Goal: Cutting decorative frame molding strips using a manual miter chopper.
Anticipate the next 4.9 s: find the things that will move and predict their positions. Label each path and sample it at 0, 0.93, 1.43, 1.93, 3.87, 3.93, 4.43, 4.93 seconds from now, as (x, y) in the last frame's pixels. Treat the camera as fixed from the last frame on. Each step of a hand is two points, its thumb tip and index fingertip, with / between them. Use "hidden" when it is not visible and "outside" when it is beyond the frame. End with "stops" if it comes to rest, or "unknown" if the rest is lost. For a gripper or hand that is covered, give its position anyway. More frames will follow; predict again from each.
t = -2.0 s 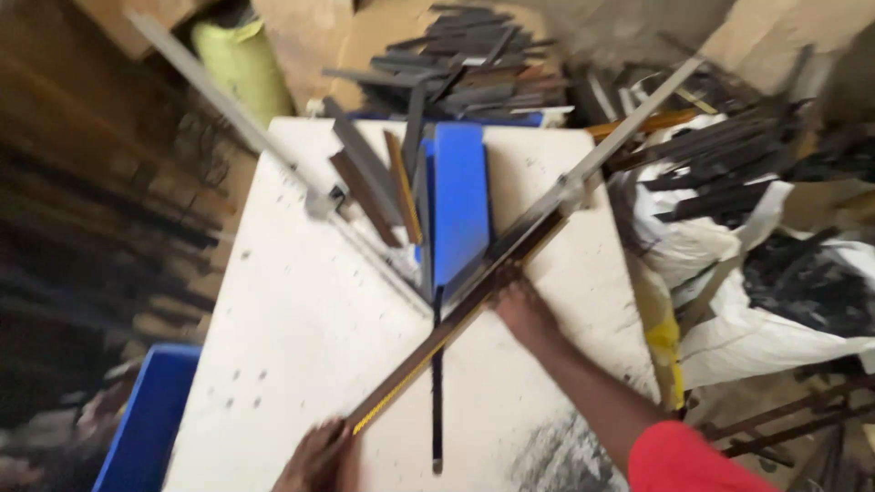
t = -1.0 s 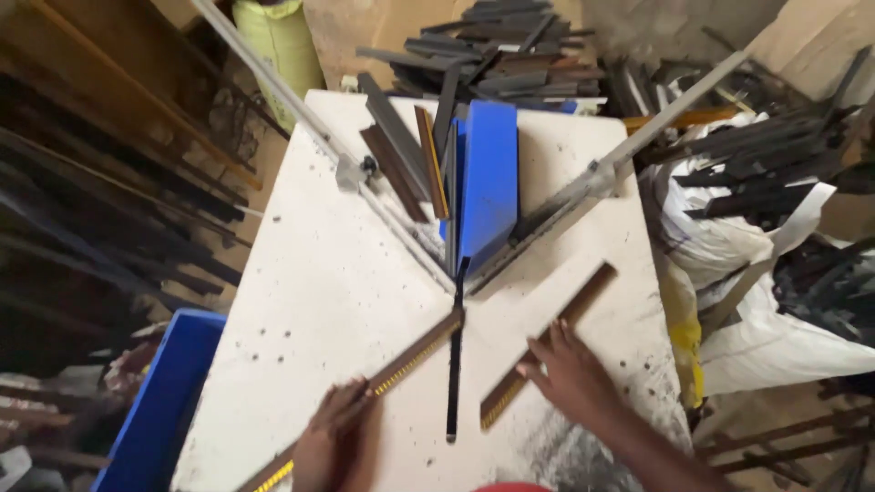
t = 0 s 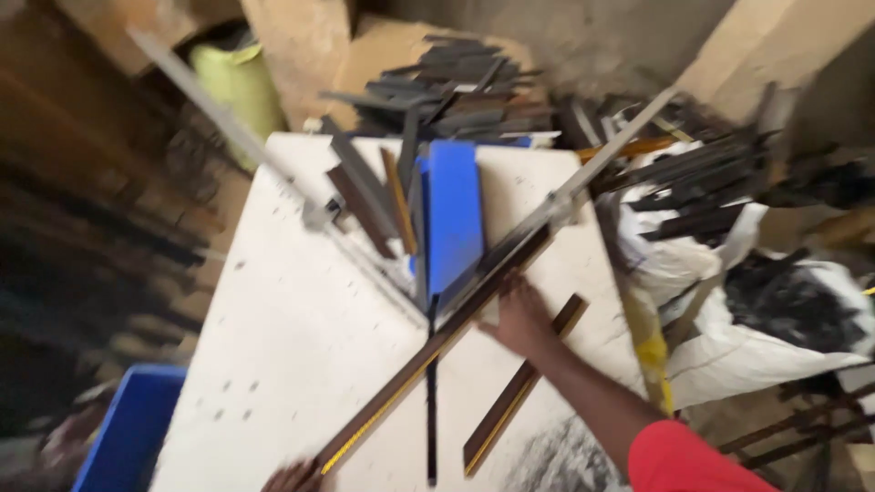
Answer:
brown molding stock strip with gold trim: (417, 362) (349, 427) (413, 377) (414, 368) (425, 356) (423, 356) (402, 361) (378, 412)
short brown gold-trimmed molding piece: hidden (515, 356) (549, 376) stops
left hand: outside/(324, 464) outside/(325, 453) (376, 441)/(384, 422) (329, 480)/(337, 461) unknown
right hand: (477, 324)/(504, 277) (498, 373)/(507, 344) (458, 357)/(469, 316) (484, 316)/(493, 281) (476, 318)/(501, 271) (475, 316)/(500, 269) (477, 306)/(506, 262) (469, 406)/(480, 362)

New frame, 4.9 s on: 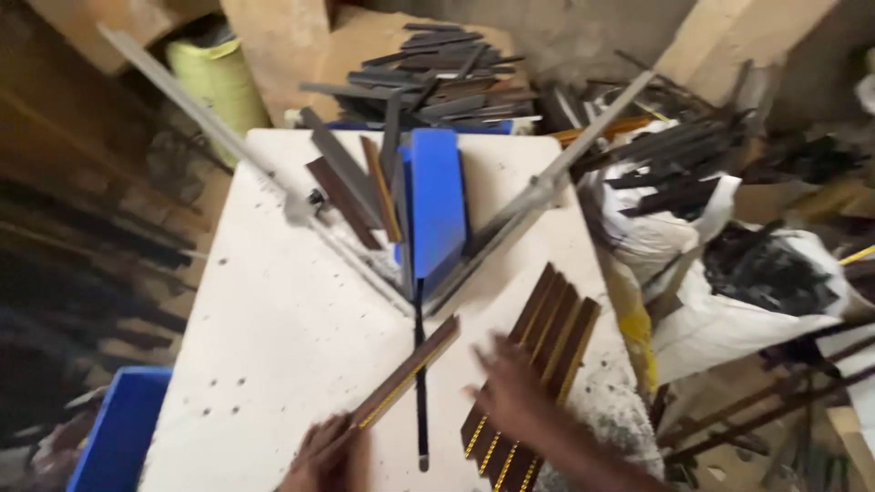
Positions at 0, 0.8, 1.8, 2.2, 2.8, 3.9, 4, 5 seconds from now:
brown molding stock strip with gold trim: (383, 396) (427, 349) (371, 404) (433, 363) (434, 322) (442, 379) (454, 359) (414, 342)
short brown gold-trimmed molding piece: (510, 358) (591, 391) stops
short brown gold-trimmed molding piece: hidden hidden (528, 334) (569, 370) stops
left hand: (362, 450)/(365, 417) (345, 462)/(345, 439) (359, 455)/(358, 414) (412, 399)/(414, 383) (332, 446)/(331, 416) (409, 408)/(409, 388) (398, 406)/(400, 390) (346, 424)/(354, 393)
right hand: (472, 390)/(483, 347) (488, 302)/(501, 262) (499, 362)/(509, 324) (466, 349)/(480, 310) (479, 287)/(504, 246) (456, 394)/(469, 345) (457, 380)/(472, 336) (492, 280)/(518, 241)

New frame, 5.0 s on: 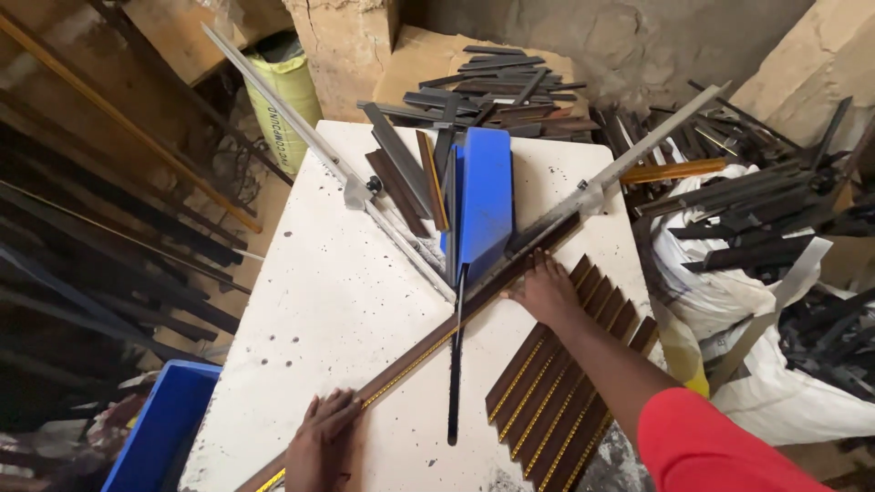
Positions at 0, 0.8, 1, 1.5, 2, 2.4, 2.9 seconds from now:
brown molding stock strip with gold trim: (421, 350) (478, 359) (491, 323) (507, 298) (519, 272) (499, 350) (500, 329)
left hand: (349, 426)/(359, 396) (408, 378)/(410, 364) (358, 394)/(361, 381) (275, 437)/(272, 421) (284, 399)/(279, 389) (280, 418)/(275, 407) (277, 417)/(274, 407)
right hand: (502, 293)/(531, 255) (472, 388)/(486, 347) (501, 334)/(521, 295) (503, 316)/(535, 273) (502, 298)/(533, 282) (551, 311)/(538, 294) (576, 347)/(568, 324)

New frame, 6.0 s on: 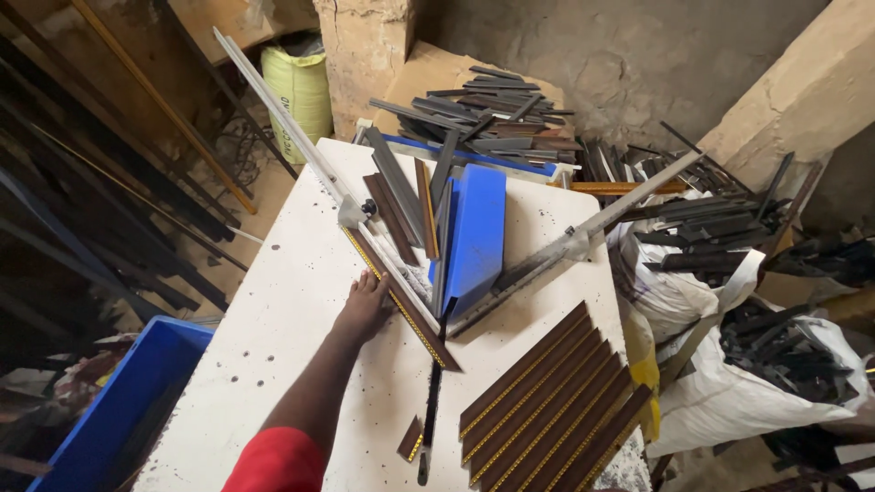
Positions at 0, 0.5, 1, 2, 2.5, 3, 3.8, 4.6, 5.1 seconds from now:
brown molding stock strip with gold trim: (402, 298) (401, 298) (411, 292) (322, 382) (221, 435) stops
short brown gold-trimmed molding piece: (526, 381) (526, 381) (526, 381) (526, 381) (526, 381) (526, 381) (520, 414) (407, 325) (395, 300)
short brown gold-trimmed molding piece: (524, 365) (524, 365) (524, 365) (526, 395) (417, 348) (395, 314) (332, 337) (214, 451) (214, 451)
left hand: (396, 308)/(383, 271) (403, 318)/(389, 273) (411, 311)/(399, 265) (350, 387)/(334, 357) (416, 357)/(401, 327) (402, 328)/(389, 281) (382, 346)/(363, 306) (412, 330)/(398, 302) (416, 326)/(393, 273)

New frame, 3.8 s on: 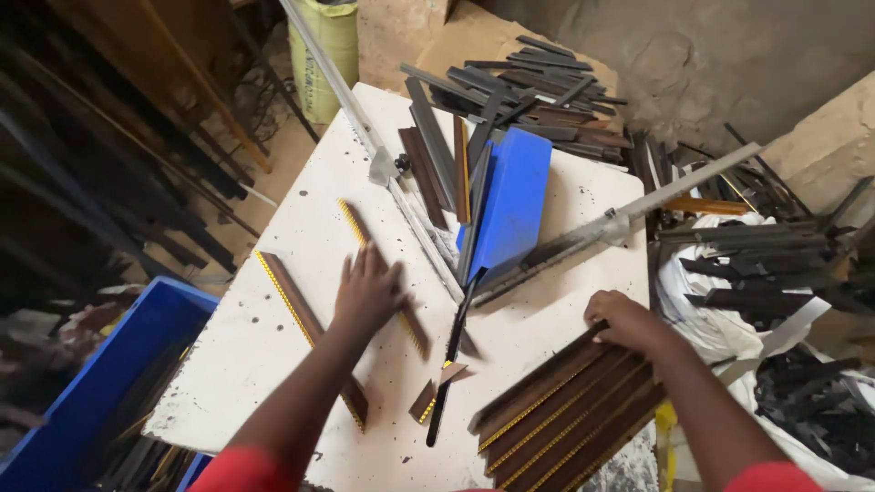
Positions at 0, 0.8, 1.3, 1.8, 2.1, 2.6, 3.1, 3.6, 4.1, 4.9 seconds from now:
short brown gold-trimmed molding piece: (559, 403) (559, 403) (559, 403) (559, 403) (559, 403) (559, 403) (559, 403) (559, 403) (538, 380) (417, 283)
short brown gold-trimmed molding piece: (547, 391) (547, 391) (547, 391) (560, 375) (557, 405) (421, 326) (420, 269) (412, 255) (322, 338) (285, 349)
short brown gold-trimmed molding piece: (539, 376) (439, 281) (434, 254) (421, 248) (372, 305) (296, 349) stops
short brown gold-trimmed molding piece: (383, 279) (276, 363) stops
left hand: (412, 300)/(395, 261) (439, 289)/(427, 262) (442, 286)/(425, 233) (440, 278)/(423, 225) (411, 319)/(405, 287) (429, 346)/(411, 310) (417, 287)/(416, 244) (430, 281)/(416, 230) (367, 351)/(359, 314) (414, 286)/(412, 258)
right hand: (598, 332)/(588, 312) (593, 353)/(590, 339) (657, 401)/(655, 390) (618, 351)/(609, 327) (625, 364)/(618, 348) (508, 363)/(503, 347) (634, 424)/(630, 412) (623, 393)/(619, 376) (609, 371)/(607, 359) (621, 438)/(617, 421)

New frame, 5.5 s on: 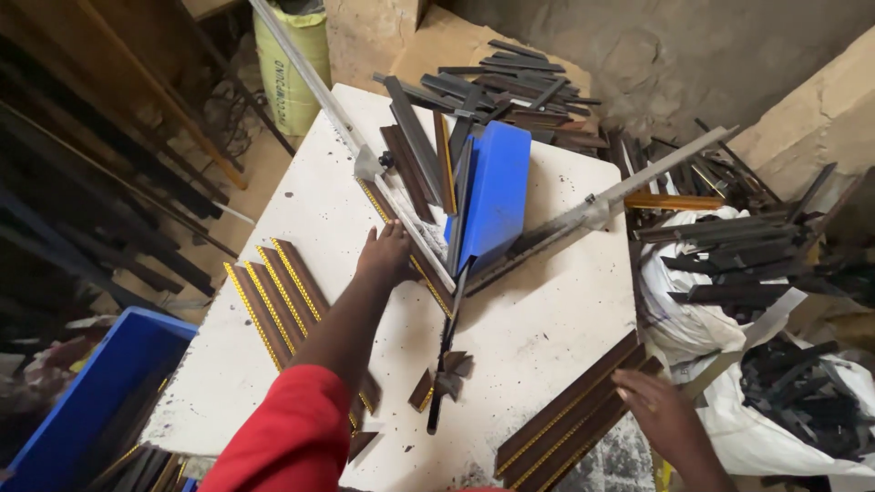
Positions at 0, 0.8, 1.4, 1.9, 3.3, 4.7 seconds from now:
short brown gold-trimmed molding piece: (599, 426) (599, 426) (599, 426) (599, 426) hidden (481, 371)
short brown gold-trimmed molding piece: (577, 415) (577, 415) (577, 415) (577, 415) (396, 292) (279, 340)
short brown gold-trimmed molding piece: (566, 399) (410, 322) (411, 276) (404, 251) (307, 341) (307, 341)
short brown gold-trimmed molding piece: (406, 249) (305, 320) stops
left hand: (421, 283)/(405, 229) (386, 350)/(372, 315) (410, 291)/(399, 247) (419, 281)/(401, 223) (405, 284)/(395, 258) (356, 359)/(339, 327)
right hand: (623, 394)/(618, 375) (499, 351)/(501, 339) (632, 431)/(630, 417) (625, 403)/(619, 383) (599, 398)/(593, 381) (565, 398)/(558, 371)

